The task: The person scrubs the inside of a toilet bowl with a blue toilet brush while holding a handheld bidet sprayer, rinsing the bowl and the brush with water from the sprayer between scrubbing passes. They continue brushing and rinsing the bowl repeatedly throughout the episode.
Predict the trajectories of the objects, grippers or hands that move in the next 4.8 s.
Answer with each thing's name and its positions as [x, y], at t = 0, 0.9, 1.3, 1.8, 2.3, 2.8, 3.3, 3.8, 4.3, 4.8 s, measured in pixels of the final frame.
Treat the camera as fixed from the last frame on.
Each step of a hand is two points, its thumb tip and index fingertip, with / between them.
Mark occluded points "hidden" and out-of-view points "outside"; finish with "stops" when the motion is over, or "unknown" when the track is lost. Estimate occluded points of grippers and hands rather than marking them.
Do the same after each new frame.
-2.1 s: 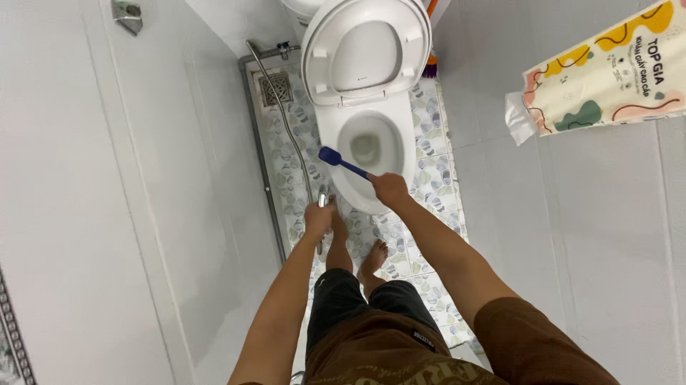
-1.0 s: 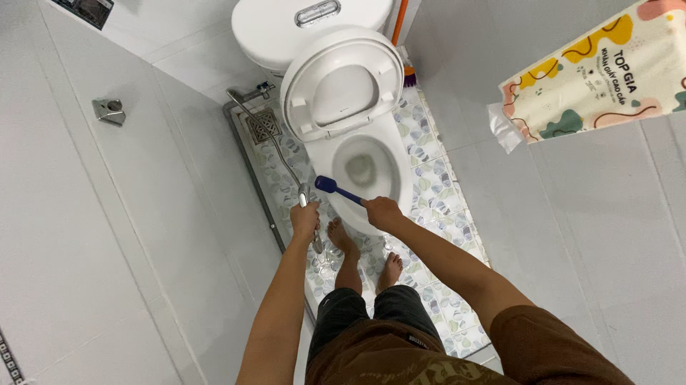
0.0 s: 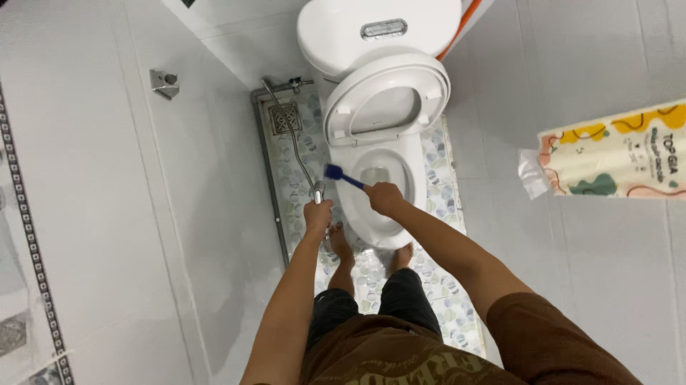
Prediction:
blue toilet brush: [347, 179] [350, 159] [348, 172] [353, 205] [360, 217] [360, 217] [351, 201] [344, 164] [349, 170] [348, 167]
chrome handheld bidet sprayer: [318, 197] [339, 217] [345, 232] [346, 237] [352, 250] [352, 257] [351, 249] [351, 221] [351, 191] [352, 189]
left hand: [331, 200]/[329, 205] [350, 222]/[349, 228] [355, 237]/[350, 240] [357, 240]/[355, 245] [361, 259]/[358, 261] [363, 265]/[363, 267] [362, 255]/[360, 260] [361, 230]/[359, 232] [363, 198]/[362, 204] [364, 194]/[364, 200]
right hand: [376, 196]/[367, 186] [385, 168]/[374, 160] [386, 177]/[374, 170] [391, 197]/[375, 193] [394, 208]/[380, 206] [396, 215]/[382, 210] [381, 194]/[370, 193] [377, 163]/[366, 161] [386, 156]/[371, 155] [386, 153]/[370, 153]

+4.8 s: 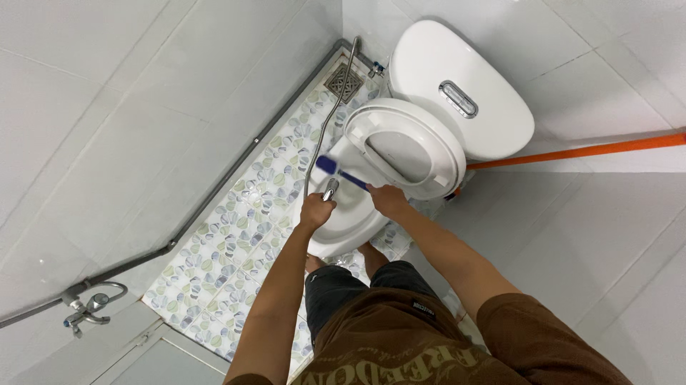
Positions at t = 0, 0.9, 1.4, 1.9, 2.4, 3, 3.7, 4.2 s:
blue toilet brush: [344, 174] [346, 183] [352, 181] [375, 175] [379, 185] [377, 182] [387, 191] [372, 177]
chrome handheld bidet sprayer: [329, 191] [323, 211] [318, 211] [335, 206] [341, 202] [336, 201] [350, 213] [360, 228]
left hand: [332, 204]/[327, 208] [324, 224]/[320, 226] [318, 223]/[314, 224] [338, 220]/[335, 222] [342, 215]/[339, 216] [338, 214]/[333, 215] [350, 226]/[347, 225] [355, 240]/[352, 239]
right hand: [379, 195]/[370, 182] [376, 209]/[372, 196] [371, 213]/[370, 202] [403, 192]/[395, 183] [399, 211]/[398, 198] [396, 212]/[399, 199] [410, 226]/[409, 211] [396, 208]/[397, 195]

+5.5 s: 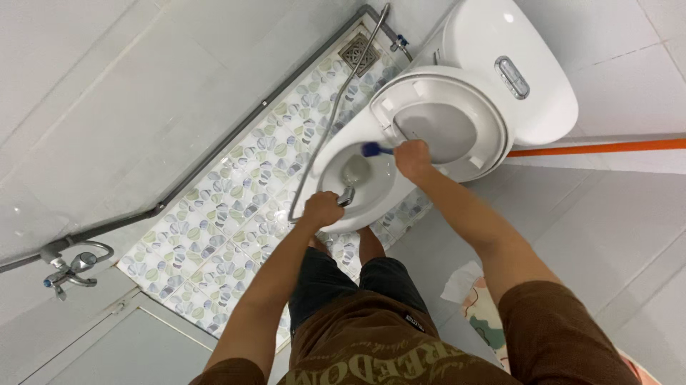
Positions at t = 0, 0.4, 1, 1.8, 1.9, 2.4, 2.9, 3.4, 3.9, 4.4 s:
blue toilet brush: [381, 151] [380, 151] [395, 163] [397, 184] [396, 183] [376, 211] [344, 220] [338, 218] stops
chrome handheld bidet sprayer: [345, 197] [368, 190] [387, 178] [387, 191] [386, 193] [360, 206] [335, 214] [322, 219] [319, 206] [311, 197]
left hand: [338, 209]/[336, 205] [362, 202]/[360, 200] [384, 192]/[380, 192] [382, 203]/[377, 202] [379, 206]/[374, 206] [353, 217]/[352, 215] [330, 224]/[330, 218] [311, 232]/[311, 228] [313, 221]/[307, 218] [307, 211]/[302, 206]
right hand: [402, 156]/[404, 156] [402, 152]/[403, 156] [415, 178]/[415, 175] [411, 191]/[412, 193] [411, 190]/[412, 192] [393, 217]/[395, 213] [356, 233]/[356, 228] [350, 238]/[351, 236] [349, 231]/[350, 232] [350, 229]/[352, 233]

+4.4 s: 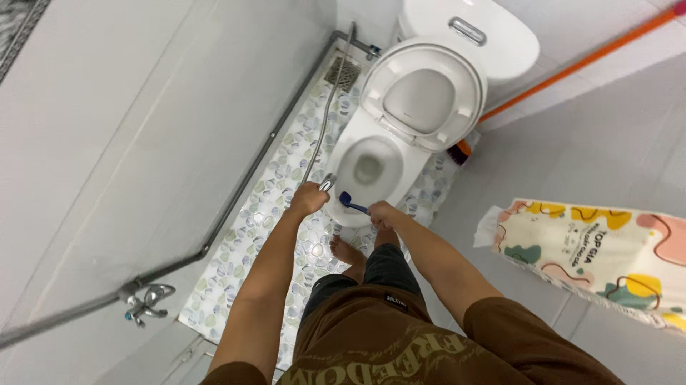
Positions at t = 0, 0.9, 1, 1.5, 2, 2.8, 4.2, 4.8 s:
blue toilet brush: [355, 205] [378, 152] [383, 151] [393, 146] [403, 144] [401, 140] [396, 115] [419, 124]
chrome handheld bidet sprayer: [326, 185] [337, 180] [336, 173] [342, 164] [356, 153] [372, 149] [357, 104] [348, 73]
left hand: [326, 197]/[321, 196] [339, 193]/[334, 195] [339, 186]/[334, 189] [341, 176]/[334, 180] [358, 165]/[349, 166] [373, 161]/[364, 163] [370, 125]/[351, 122] [364, 93]/[347, 90]
right hand: [370, 209]/[373, 212] [378, 162]/[382, 166] [380, 162]/[383, 163] [390, 156]/[397, 157] [404, 144]/[411, 149] [402, 142]/[412, 148] [426, 149]/[426, 131] [433, 181]/[435, 194]

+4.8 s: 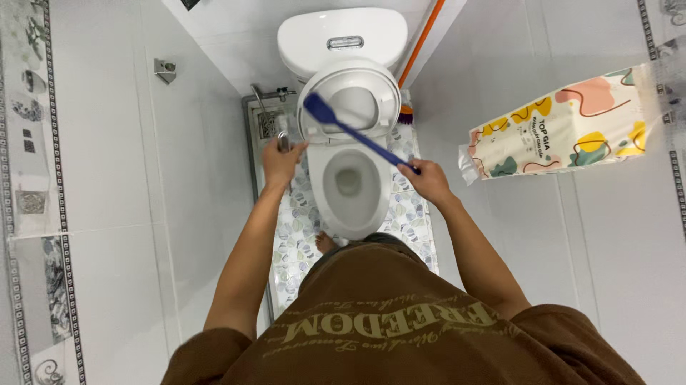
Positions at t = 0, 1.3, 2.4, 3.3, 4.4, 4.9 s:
blue toilet brush: [359, 136] [376, 105] [375, 115] [396, 122] [394, 128] [379, 126]
chrome handheld bidet sprayer: [283, 140] [341, 86] [362, 99] [373, 110] [365, 108] [362, 107]
left hand: [305, 144]/[292, 151] [338, 99]/[332, 97] [359, 112]/[355, 112] [369, 120]/[365, 118] [364, 117]/[359, 117] [359, 117]/[351, 119]
right hand: [400, 168]/[408, 174] [392, 152]/[398, 166] [383, 163]/[391, 179] [397, 167]/[395, 186] [390, 174]/[386, 197] [383, 174]/[381, 194]

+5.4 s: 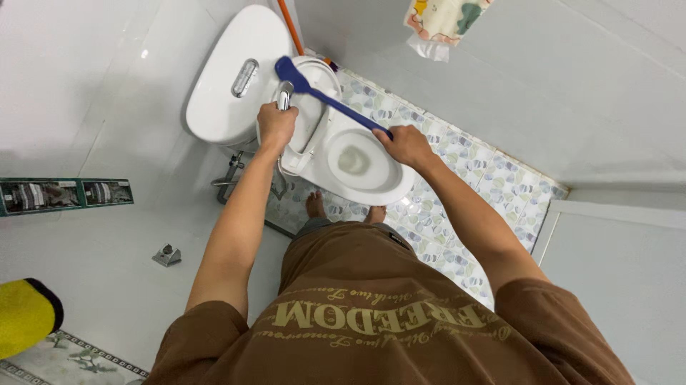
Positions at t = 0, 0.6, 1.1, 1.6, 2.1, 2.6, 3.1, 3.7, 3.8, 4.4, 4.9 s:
blue toilet brush: [330, 102] [328, 105] [330, 104] [338, 105] [366, 96] [366, 109] [367, 111] [380, 140] [376, 136] [371, 133] [371, 88]
chrome handheld bidet sprayer: [284, 98] [280, 98] [288, 102] [299, 105] [327, 98] [340, 98] [343, 103] [347, 107] [347, 109] [345, 105] [316, 81]
left hand: [293, 109]/[291, 119] [294, 110]/[288, 116] [299, 112]/[297, 120] [308, 117]/[304, 126] [332, 111]/[327, 119] [344, 109]/[339, 116] [346, 115]/[341, 122] [351, 118]/[344, 122] [349, 121]/[343, 127] [350, 116]/[343, 124] [326, 95]/[320, 99]
right hand: [376, 131]/[391, 145] [373, 134]/[390, 148] [377, 135]/[394, 150] [383, 141]/[398, 157] [396, 131]/[404, 153] [379, 138]/[380, 160] [383, 145]/[381, 165] [395, 157]/[396, 176] [387, 148]/[386, 166] [375, 144]/[378, 160] [382, 135]/[383, 165]

